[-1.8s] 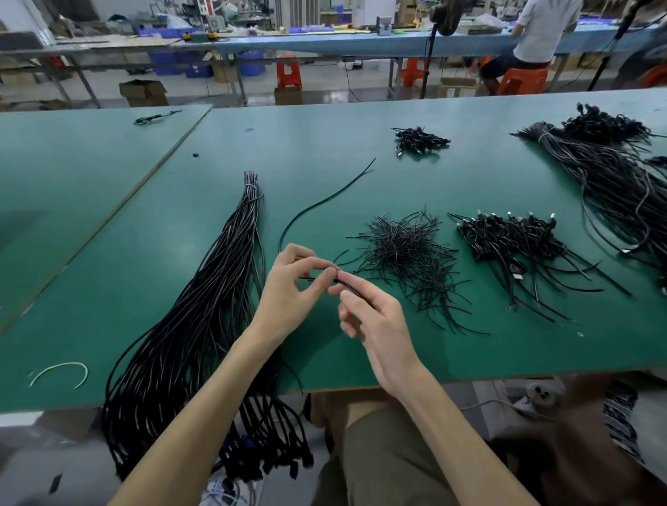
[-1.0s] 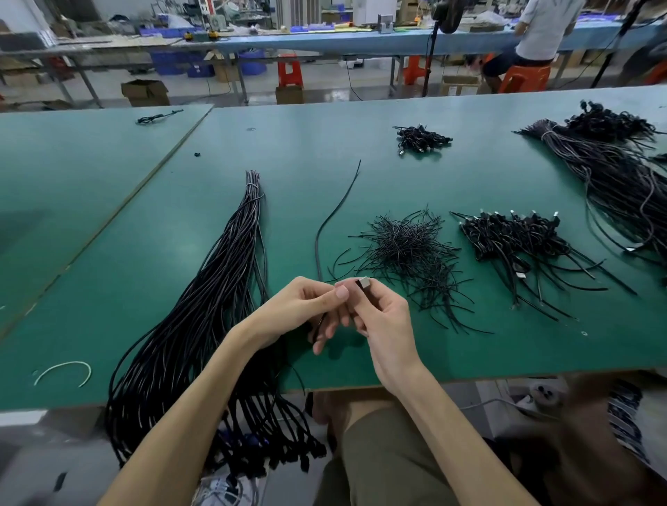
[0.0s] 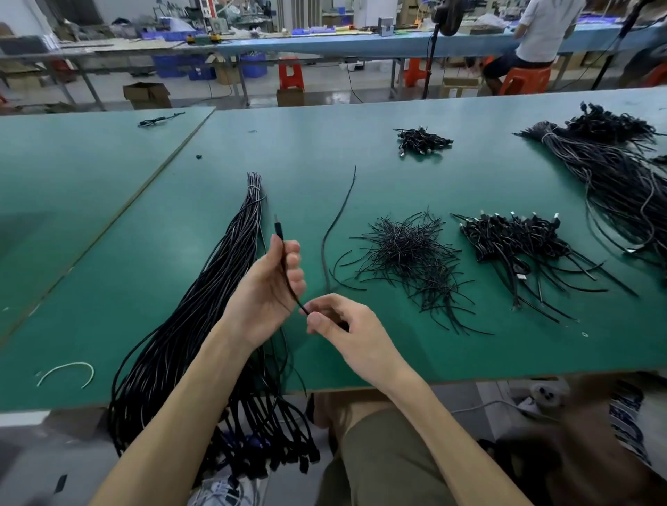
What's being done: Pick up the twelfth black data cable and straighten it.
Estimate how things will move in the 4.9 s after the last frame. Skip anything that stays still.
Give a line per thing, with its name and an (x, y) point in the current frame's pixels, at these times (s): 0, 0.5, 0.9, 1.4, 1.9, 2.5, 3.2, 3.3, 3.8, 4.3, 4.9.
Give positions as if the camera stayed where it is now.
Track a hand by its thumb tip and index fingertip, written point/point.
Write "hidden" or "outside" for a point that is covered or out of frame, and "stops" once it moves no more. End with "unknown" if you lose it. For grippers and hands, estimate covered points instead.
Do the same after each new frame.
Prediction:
black USB data cable: (325, 294) (335, 304) (345, 287) (331, 281) (314, 277) (344, 283) (337, 277) (337, 278) (326, 272) (305, 276) (347, 290)
left hand: (278, 239)/(297, 251) (296, 263)/(294, 294) (338, 294)/(335, 306) (318, 280)/(314, 292) (301, 246)/(324, 246) (326, 275)/(325, 299) (317, 286)/(328, 288) (321, 284)/(328, 290) (314, 268)/(329, 264) (275, 244)/(295, 253) (324, 295)/(335, 298)
right hand: (308, 314)/(305, 310) (326, 307)/(324, 308) (345, 290)/(343, 277) (343, 279)/(337, 280) (323, 287)/(313, 288) (334, 285)/(329, 292) (345, 283)/(333, 285) (351, 284)/(336, 284) (331, 286)/(334, 274) (315, 295)/(314, 307) (331, 300)/(329, 282)

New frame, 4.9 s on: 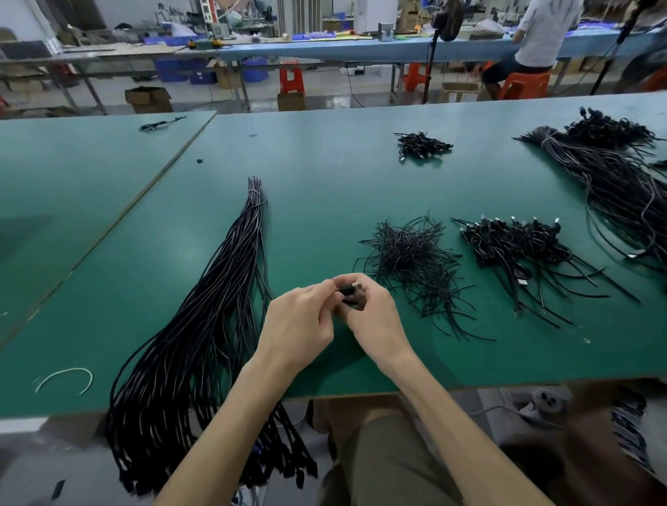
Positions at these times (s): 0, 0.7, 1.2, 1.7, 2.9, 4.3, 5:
black USB data cable: (347, 295) (332, 285) (294, 280) (318, 289) (301, 284) (280, 327) (289, 301)
left hand: (325, 300)/(335, 303) (318, 295)/(324, 297) (278, 257)/(305, 262) (309, 274)/(315, 304) (284, 265)/(303, 267) (263, 263)/(276, 266) (251, 262)/(260, 263)
right hand: (331, 305)/(330, 287) (346, 294)/(335, 287) (316, 306)/(305, 308) (330, 293)/(337, 290) (334, 295)/(332, 290) (370, 287)/(355, 281) (302, 312)/(304, 280)

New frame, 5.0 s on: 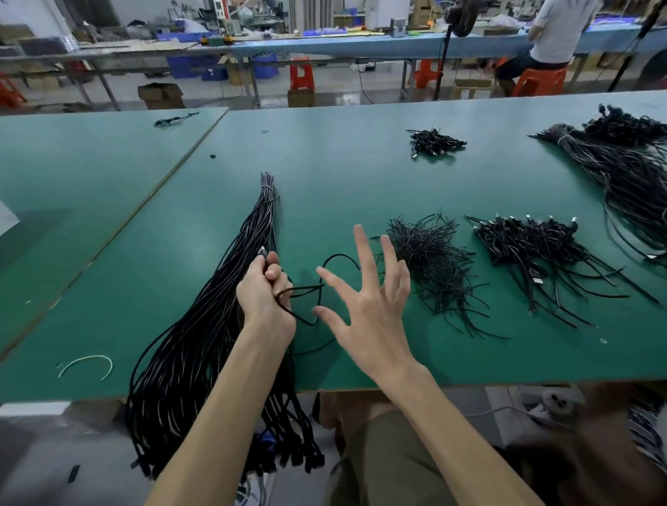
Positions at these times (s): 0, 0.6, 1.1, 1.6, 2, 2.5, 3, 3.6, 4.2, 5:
black USB data cable: (302, 295) (341, 314) (335, 318) (330, 316) (310, 273) (296, 263) (300, 265) (321, 292) (326, 276) (285, 273)
left hand: (265, 256)/(275, 257) (316, 263)/(332, 291) (317, 269)/(328, 298) (332, 288)/(344, 309) (284, 250)/(297, 254) (269, 250)/(278, 251) (290, 252)/(288, 243) (311, 286)/(309, 306) (318, 258)/(337, 265) (266, 245)/(279, 255)
right hand: (316, 306)/(318, 274) (347, 285)/(349, 306) (344, 304)/(339, 303) (343, 307)/(346, 313) (351, 275)/(335, 297) (331, 291)/(327, 323) (335, 294)/(323, 306) (353, 282)/(345, 301) (340, 289)/(328, 304) (329, 295)/(323, 293)

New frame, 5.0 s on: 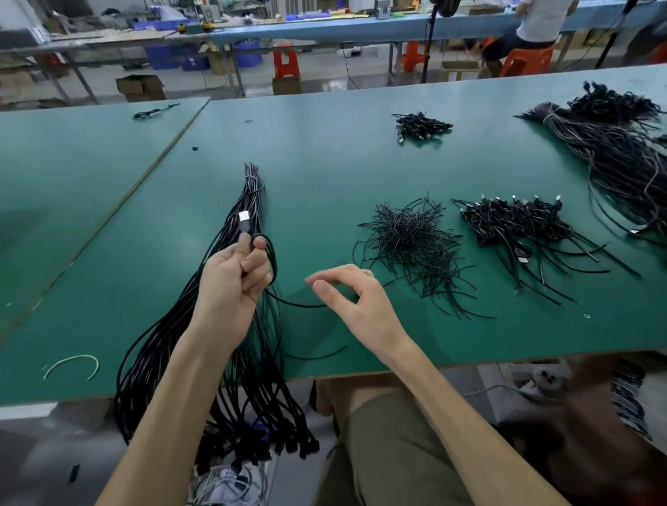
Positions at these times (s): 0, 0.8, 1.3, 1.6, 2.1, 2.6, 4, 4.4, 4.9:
black USB data cable: (269, 263) (318, 269) (332, 263) (330, 266) (330, 272) (319, 271) stops
left hand: (249, 235)/(262, 245) (308, 243)/(323, 268) (321, 242)/(337, 262) (327, 249)/(336, 271) (313, 251)/(328, 271) (304, 254)/(311, 274) (311, 259)/(323, 276) (305, 256)/(321, 271) (320, 270)/(326, 272)
right hand: (315, 283)/(309, 282) (308, 296)/(325, 245) (321, 280)/(324, 249) (318, 284)/(324, 270) (320, 284)/(324, 261) (319, 288)/(326, 263) (324, 281)/(329, 243) (317, 283)/(321, 248) (324, 284)/(323, 253)

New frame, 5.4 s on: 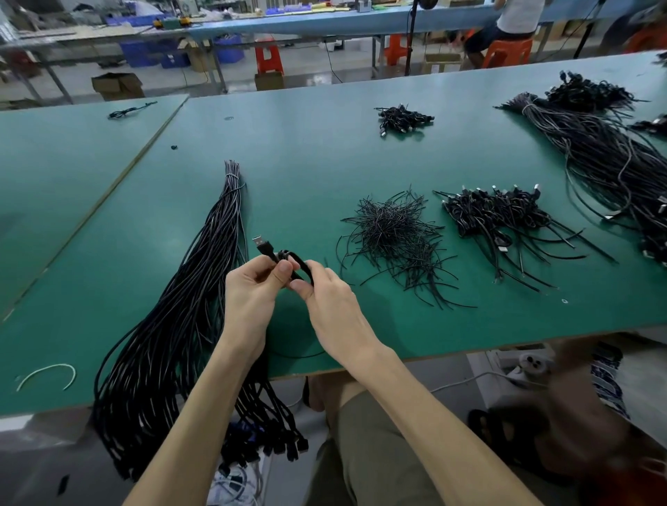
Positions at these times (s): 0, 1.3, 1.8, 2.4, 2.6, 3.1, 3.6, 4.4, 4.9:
black USB data cable: (295, 264) (297, 266) (296, 271) (306, 274) (311, 274) (321, 288) (324, 286) (321, 269) (324, 269)
black twist tie: hidden hidden hidden hidden hidden hidden (366, 240) (324, 286) (319, 280)
left hand: (289, 263)/(295, 263) (297, 261)/(299, 269) (295, 268)/(300, 264) (300, 270)/(306, 265) (304, 275)/(309, 268) (375, 237)/(358, 240) (363, 240)/(361, 237) (329, 298)/(318, 294) (313, 285)/(309, 288)
right hand: (294, 278)/(303, 260) (317, 283)/(309, 279) (309, 275)/(308, 279) (319, 274)/(316, 290) (320, 278)/(315, 289) (337, 292)/(331, 304) (336, 289)/(337, 301) (328, 268)/(326, 287) (328, 265)/(323, 279)

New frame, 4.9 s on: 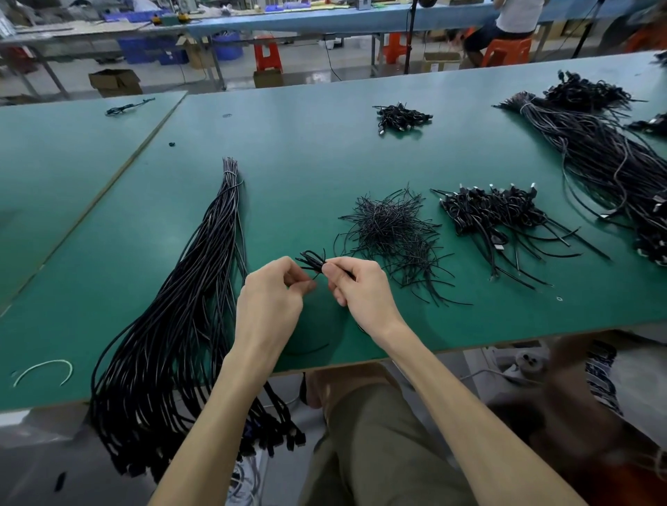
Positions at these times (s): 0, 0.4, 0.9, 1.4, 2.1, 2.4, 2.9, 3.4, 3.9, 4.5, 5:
black USB data cable: (321, 266) (321, 263) (327, 261) (325, 258) (326, 264) (321, 265) (320, 264) (326, 262) (325, 263) (316, 267) (330, 284)
left hand: (310, 282)/(306, 285) (309, 281)/(306, 285) (318, 282)/(316, 274) (322, 279)/(318, 234) (326, 277)/(328, 239) (319, 276)/(322, 244) (316, 273)/(323, 272) (315, 269)/(319, 274) (317, 267)/(317, 282) (308, 265)/(300, 284) (315, 274)/(304, 293)
right hand: (325, 262)/(320, 276) (325, 265)/(319, 274) (334, 258)/(324, 270) (332, 259)/(324, 280) (332, 263)/(317, 279) (330, 265)/(322, 283) (328, 265)/(324, 288) (332, 259)/(327, 285) (331, 258)/(327, 284) (316, 278)/(313, 283) (343, 287)/(316, 258)

